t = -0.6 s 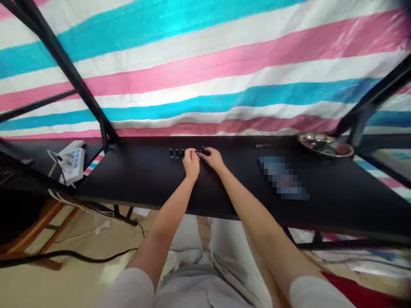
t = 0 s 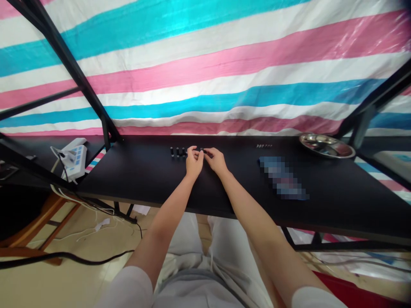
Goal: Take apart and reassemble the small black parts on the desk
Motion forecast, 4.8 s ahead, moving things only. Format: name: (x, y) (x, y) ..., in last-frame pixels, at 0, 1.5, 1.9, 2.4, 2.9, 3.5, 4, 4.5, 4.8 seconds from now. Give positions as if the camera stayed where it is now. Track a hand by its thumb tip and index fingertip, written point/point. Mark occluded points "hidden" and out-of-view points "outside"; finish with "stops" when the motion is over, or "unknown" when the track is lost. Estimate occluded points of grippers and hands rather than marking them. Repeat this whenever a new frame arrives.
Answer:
small black pen-like part: (200, 150) (207, 154) (206, 154) (207, 154) (205, 149) (201, 153) (207, 152) (221, 141) (222, 142)
right hand: (203, 153)/(201, 150) (209, 148)/(210, 147) (207, 149)/(208, 149) (207, 148)/(208, 149) (211, 147)/(210, 148) (202, 157)/(201, 155) (207, 154)/(209, 154) (220, 143)/(221, 143) (221, 144)/(221, 144)

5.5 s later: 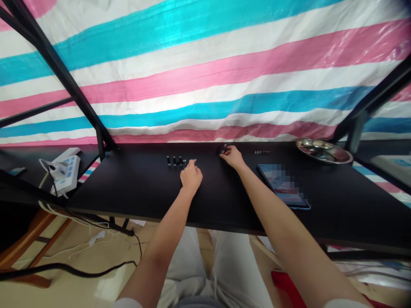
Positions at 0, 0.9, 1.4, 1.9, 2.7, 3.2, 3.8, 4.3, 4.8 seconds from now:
small black pen-like part: (195, 161) (195, 163) (205, 164) (210, 165) (211, 167) (211, 168) (207, 167) (205, 168) (204, 170)
left hand: (196, 168)/(196, 163) (186, 161)/(189, 161) (201, 164)/(201, 161) (202, 166)/(204, 162) (202, 164)/(204, 165) (200, 161)/(203, 174) (195, 160)/(199, 172) (191, 161)/(196, 171) (199, 163)/(199, 173)
right hand: (221, 155)/(225, 149) (197, 161)/(194, 161) (211, 164)/(206, 162) (214, 158)/(212, 157) (213, 157)/(213, 158) (212, 158)/(212, 158) (212, 161)/(209, 162) (209, 167)/(207, 167) (202, 170)/(200, 170)

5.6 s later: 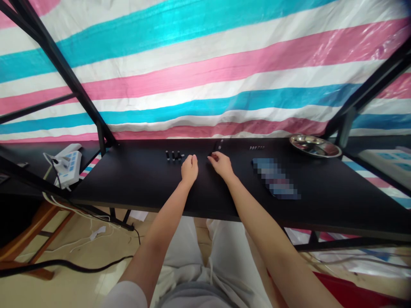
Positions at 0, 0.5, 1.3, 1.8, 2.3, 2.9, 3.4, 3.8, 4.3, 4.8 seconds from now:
small black pen-like part: (211, 156) (217, 149) stops
left hand: (194, 156)/(197, 164) (195, 156)/(198, 164) (196, 156)/(199, 165) (196, 156)/(199, 165) (195, 156)/(199, 165) (194, 156)/(198, 165) (188, 155)/(194, 162) (182, 155)/(187, 161) (174, 156)/(180, 160) (177, 156)/(183, 161)
right hand: (209, 158)/(210, 158) (216, 151)/(217, 152) (215, 150)/(216, 151) (215, 150)/(217, 151) (219, 151)/(220, 152) (219, 151)/(221, 151) (220, 151)/(224, 149) (221, 151)/(226, 149) (187, 158)/(185, 154) (187, 154)/(186, 155)

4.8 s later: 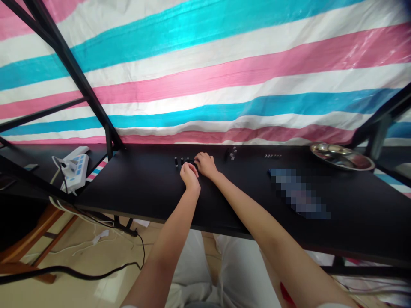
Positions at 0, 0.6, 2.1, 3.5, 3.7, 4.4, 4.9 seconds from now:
small black pen-like part: (195, 163) (214, 163) (220, 168) (210, 168) (211, 168) (227, 161) (233, 156)
left hand: (186, 162)/(193, 168) (210, 162)/(207, 160) (214, 167)/(213, 172) (202, 160)/(205, 173) (202, 158)/(207, 168) (207, 160)/(205, 164) (210, 162)/(208, 165)
right hand: (196, 161)/(194, 161) (220, 165)/(216, 163) (223, 160)/(221, 160) (214, 170)/(211, 168) (213, 170)/(212, 169) (224, 166)/(224, 165) (234, 160)/(234, 160)

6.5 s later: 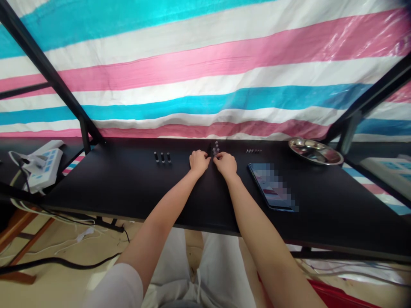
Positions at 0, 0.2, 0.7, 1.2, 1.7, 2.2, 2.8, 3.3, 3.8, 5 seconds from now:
small black pen-like part: (169, 158) (169, 158) (169, 158) (169, 158) (171, 157) (199, 161) (196, 161) (211, 161) (215, 159) (215, 161)
left hand: (210, 158)/(209, 158) (211, 158)/(208, 157) (203, 162)/(201, 152) (182, 162)/(162, 152) (182, 160)/(173, 153) (198, 158)/(199, 157) (193, 154)/(193, 159) (195, 159)/(193, 157) (197, 162)/(196, 158) (211, 164)/(206, 161)
right hand: (215, 158)/(215, 158) (215, 158)/(215, 158) (216, 160)/(216, 160) (205, 161)/(207, 167) (203, 163)/(206, 171) (204, 157)/(199, 158) (202, 160)/(198, 158) (210, 166)/(209, 164) (214, 161)/(216, 163) (216, 165)/(219, 164)

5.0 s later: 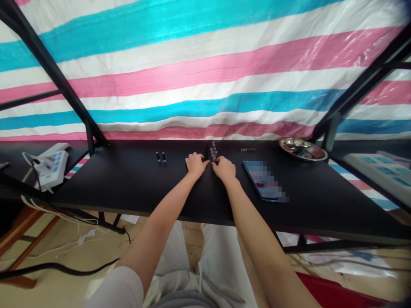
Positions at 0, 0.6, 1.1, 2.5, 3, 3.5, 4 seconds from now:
small black pen-like part: (164, 157) (164, 157) (165, 156) (191, 165) (189, 164) (187, 163) (192, 162)
left hand: (209, 161)/(204, 160) (173, 159)/(170, 150) (175, 161)/(173, 152) (190, 159)/(188, 163) (185, 156)/(182, 168) (181, 155)/(179, 167) (189, 157)/(187, 160)
right hand: (213, 163)/(216, 162) (205, 160)/(209, 167) (202, 162)/(208, 169) (194, 165)/(195, 166) (193, 165)/(193, 166) (193, 166)/(193, 166) (195, 165)/(193, 163)

